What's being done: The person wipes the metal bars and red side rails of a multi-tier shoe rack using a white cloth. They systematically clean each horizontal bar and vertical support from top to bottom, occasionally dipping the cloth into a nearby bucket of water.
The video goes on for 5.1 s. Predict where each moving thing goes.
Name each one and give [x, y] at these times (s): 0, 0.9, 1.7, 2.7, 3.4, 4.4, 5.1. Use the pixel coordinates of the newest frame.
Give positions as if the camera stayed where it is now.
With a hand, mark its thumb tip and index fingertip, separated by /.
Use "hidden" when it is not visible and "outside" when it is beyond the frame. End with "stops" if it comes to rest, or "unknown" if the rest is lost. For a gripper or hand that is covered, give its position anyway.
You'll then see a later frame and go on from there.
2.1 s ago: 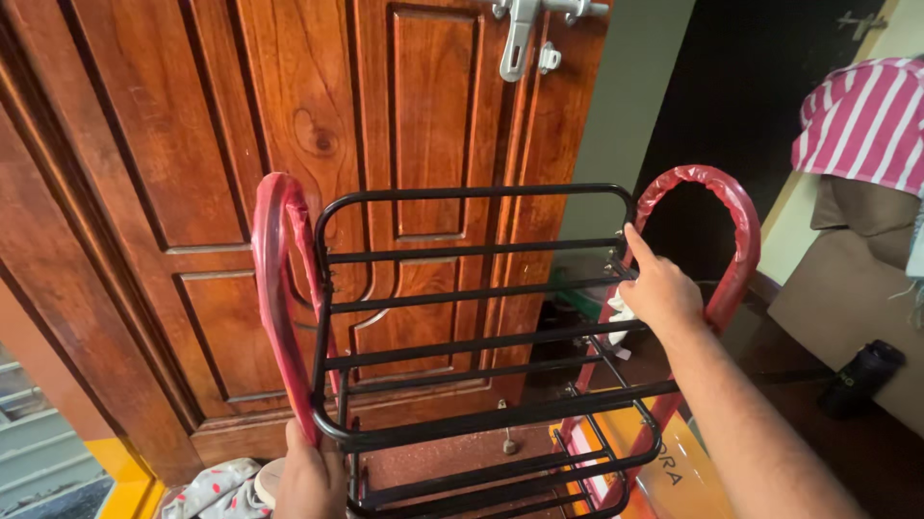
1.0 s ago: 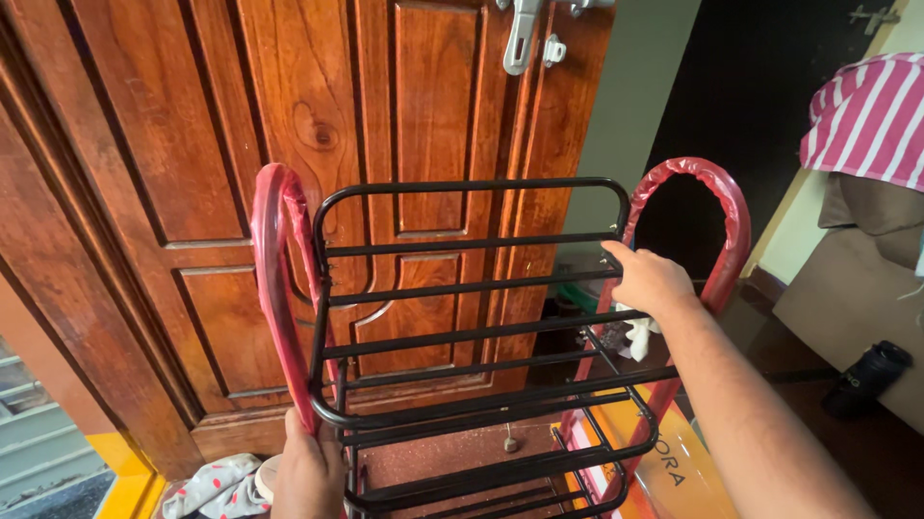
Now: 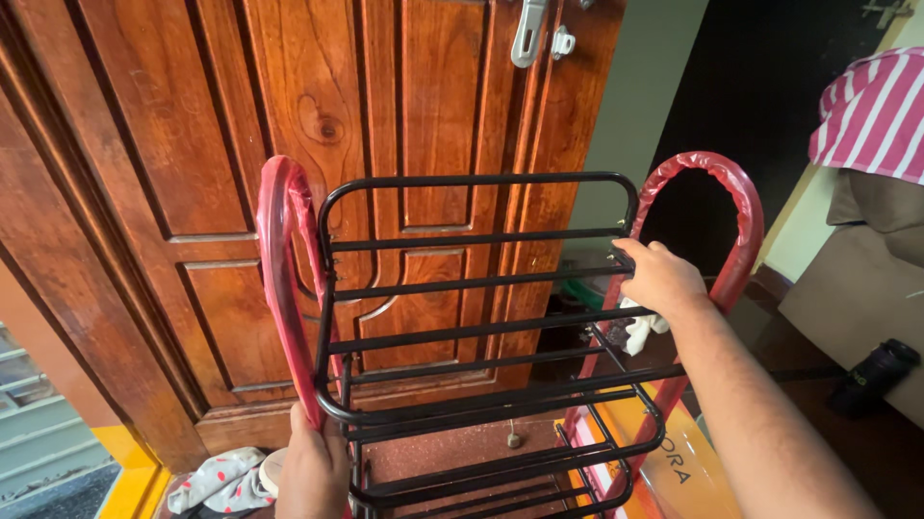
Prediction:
white cloth: [640, 326] [641, 326] [644, 326] [646, 331] [649, 328] [627, 274] [605, 231]
right hand: [633, 285]/[617, 242] [631, 288]/[626, 255] [635, 287]/[622, 241] [635, 291]/[614, 249] [638, 285]/[619, 254] [638, 236]/[644, 219] [603, 226]/[618, 214]

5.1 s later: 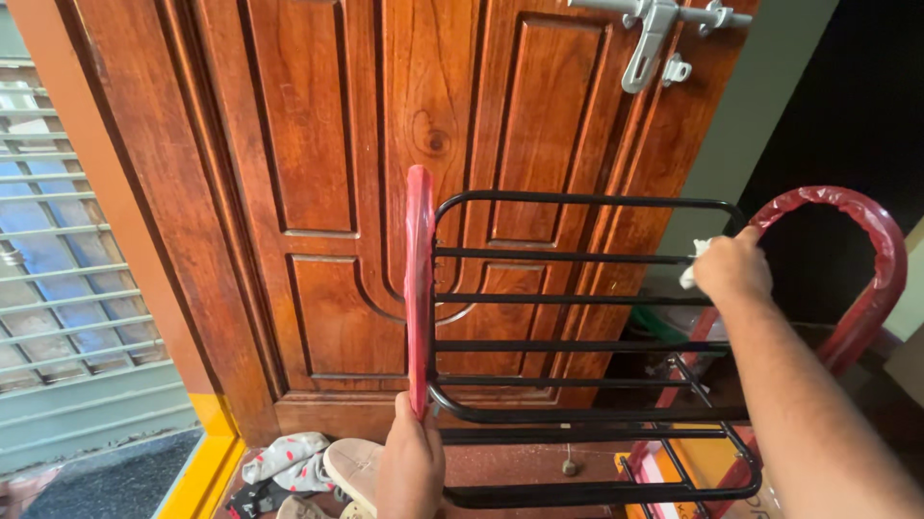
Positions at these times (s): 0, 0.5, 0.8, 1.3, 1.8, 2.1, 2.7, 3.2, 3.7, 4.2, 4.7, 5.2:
white cloth: [697, 264] [593, 276] [482, 260] [451, 159] [394, 291] [392, 329] [409, 184] [406, 209] [428, 176] [437, 244] [446, 166] [394, 204]
black and red metal shoe rack: [595, 349] [599, 350] [598, 352] [594, 354] [603, 356] [605, 360] [604, 348] [606, 354] [612, 361] [600, 348] stops
left hand: [432, 409]/[423, 404] [434, 410]/[424, 405] [431, 408]/[424, 409] [428, 410]/[420, 405] [445, 419]/[431, 412] [445, 420]/[430, 397] [443, 414]/[433, 400] [351, 370]/[371, 343] [432, 191]/[430, 181] [408, 222]/[434, 217] [434, 166]/[439, 144] [385, 209]/[420, 221]
right hand: [696, 259]/[713, 248] [591, 260]/[599, 261] [479, 276]/[490, 261] [476, 123]/[453, 142] [404, 340]/[401, 283] [400, 379]/[368, 321] [408, 170]/[410, 185] [421, 183]/[421, 199] [447, 165]/[449, 204] [507, 189]/[510, 231] stops

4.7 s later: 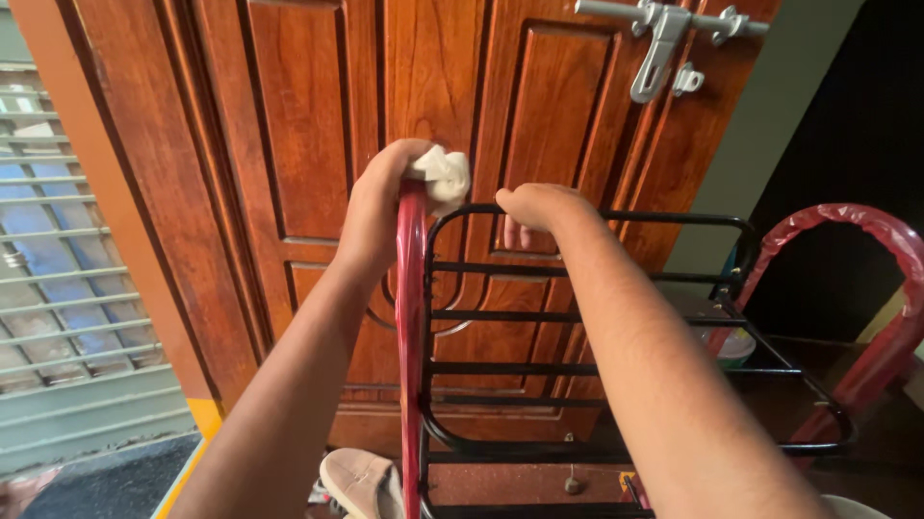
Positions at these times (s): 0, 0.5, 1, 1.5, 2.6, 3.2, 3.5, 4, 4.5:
white cloth: [442, 176] [386, 215] [434, 350] [413, 310] [426, 311] [429, 379] [435, 332] [432, 392] [429, 465]
black and red metal shoe rack: [603, 372] [606, 370] [612, 371] [612, 372] [613, 372] [605, 371] [607, 369] [613, 371] [624, 367]
left hand: [429, 176]/[435, 153] [376, 220]/[413, 233] [425, 386]/[413, 353] [402, 333]/[422, 320] [426, 308]/[427, 302] [411, 363]/[422, 359] [416, 326]/[426, 324] [414, 423]/[412, 425] [477, 472]/[491, 477]
right hand: [505, 198]/[509, 250] [505, 202]/[510, 248] [502, 200]/[510, 249] [506, 200]/[512, 248] [513, 198]/[518, 245] [508, 194]/[511, 244] [508, 194]/[513, 245] [509, 193]/[510, 236] [486, 447]/[475, 385]

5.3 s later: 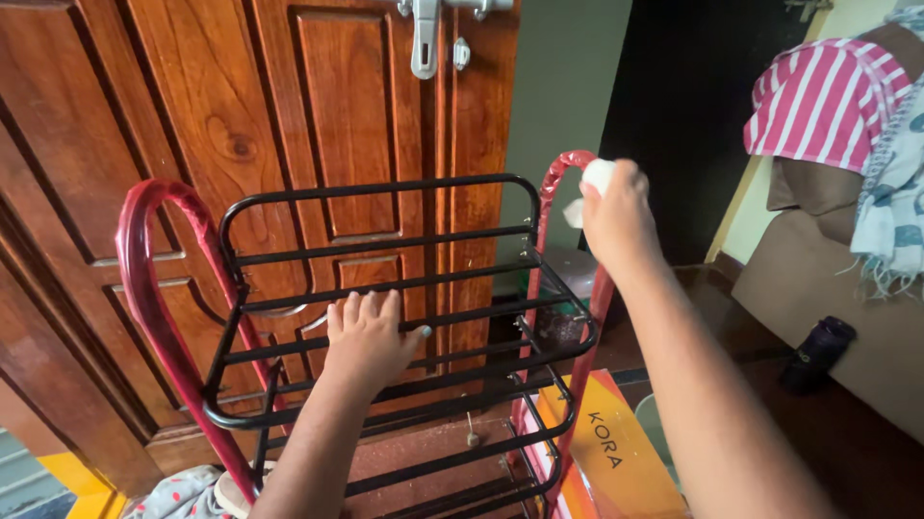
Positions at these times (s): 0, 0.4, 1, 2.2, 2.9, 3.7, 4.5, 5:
white cloth: [592, 185] [593, 303] [564, 364] [623, 205] [591, 184] [555, 298] [551, 288] [577, 285]
black and red metal shoe rack: [404, 332] [398, 333] [396, 333] [403, 347] [416, 356] [414, 349] [406, 341] [400, 341]
left hand: [423, 328]/[391, 290] [436, 350]/[400, 304] [437, 353]/[395, 328] [433, 366]/[402, 335] [428, 356]/[419, 340] [422, 350]/[409, 341] [415, 341]/[404, 342] [412, 336]/[395, 342]
right hand: [586, 186]/[619, 166] [595, 302]/[585, 293] [566, 360]/[568, 346] [579, 178]/[656, 113] [619, 150]/[582, 163] [558, 277]/[549, 279] [541, 285]/[544, 268] [611, 270]/[580, 273]

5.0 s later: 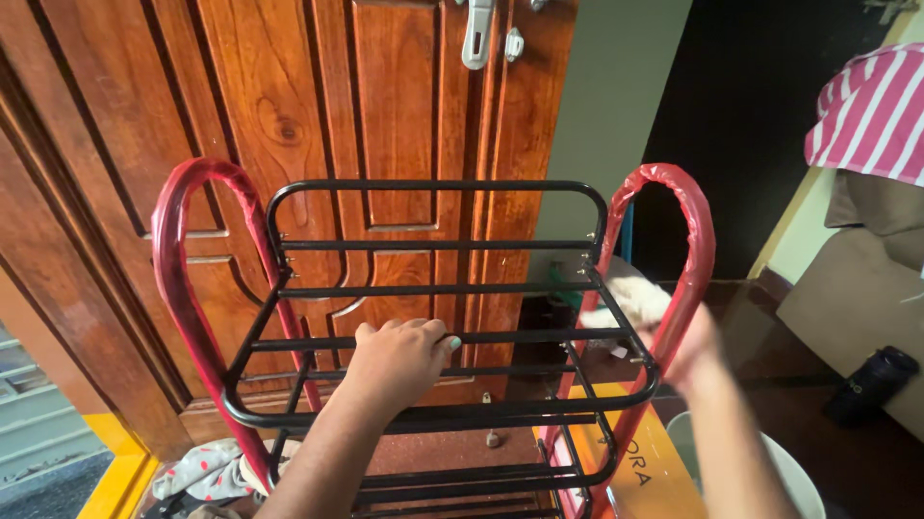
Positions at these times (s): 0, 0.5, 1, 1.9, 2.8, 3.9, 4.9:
white cloth: [630, 304] [587, 272] [636, 324] [617, 318] [657, 464] [389, 408] [253, 430]
black and red metal shoe rack: [439, 343] [445, 348] [439, 345] [443, 375] [438, 349] [431, 350] [458, 337]
left hand: [452, 340]/[434, 343] [455, 345]/[438, 348] [454, 342]/[436, 347] [457, 372]/[438, 376] [451, 345]/[434, 345] [175, 370]/[166, 346] [274, 405]/[286, 383]
right hand: [670, 292]/[634, 292] [588, 271]/[581, 262] [656, 344]/[643, 328] [630, 293]/[609, 297] [702, 427]/[687, 434] [450, 370]/[408, 390] [248, 439]/[243, 416]

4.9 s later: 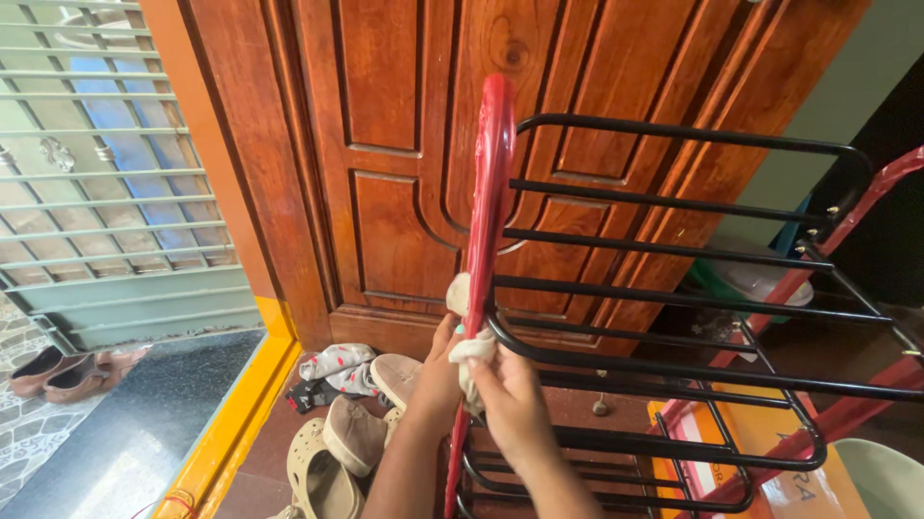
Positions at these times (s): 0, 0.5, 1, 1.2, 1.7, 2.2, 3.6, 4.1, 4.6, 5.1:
white cloth: [471, 350] [454, 344] [445, 404] [467, 373] [513, 304] [448, 268] [658, 433] [843, 416] [810, 362] [754, 415]
black and red metal shoe rack: [676, 303] [678, 297] [668, 302] [681, 303] [669, 292] [681, 301] [667, 300] [688, 302] [642, 298] [631, 299]
left hand: [461, 331]/[465, 313] [469, 333]/[469, 316] [410, 306]/[406, 275] [474, 312]/[481, 287] [453, 309]/[480, 307] [455, 315]/[487, 317] [461, 311]/[475, 314] [523, 294]/[509, 262] [650, 275]/[626, 235] [644, 274]/[616, 243]
right hand: [469, 358]/[460, 335] [462, 307]/[456, 305] [448, 394]/[471, 341] [470, 392]/[479, 348] [535, 277]/[529, 278] [469, 249]/[470, 243] [649, 408]/[654, 382] [868, 418]/[861, 374] [853, 366]/[876, 350] [789, 413]/[801, 402]

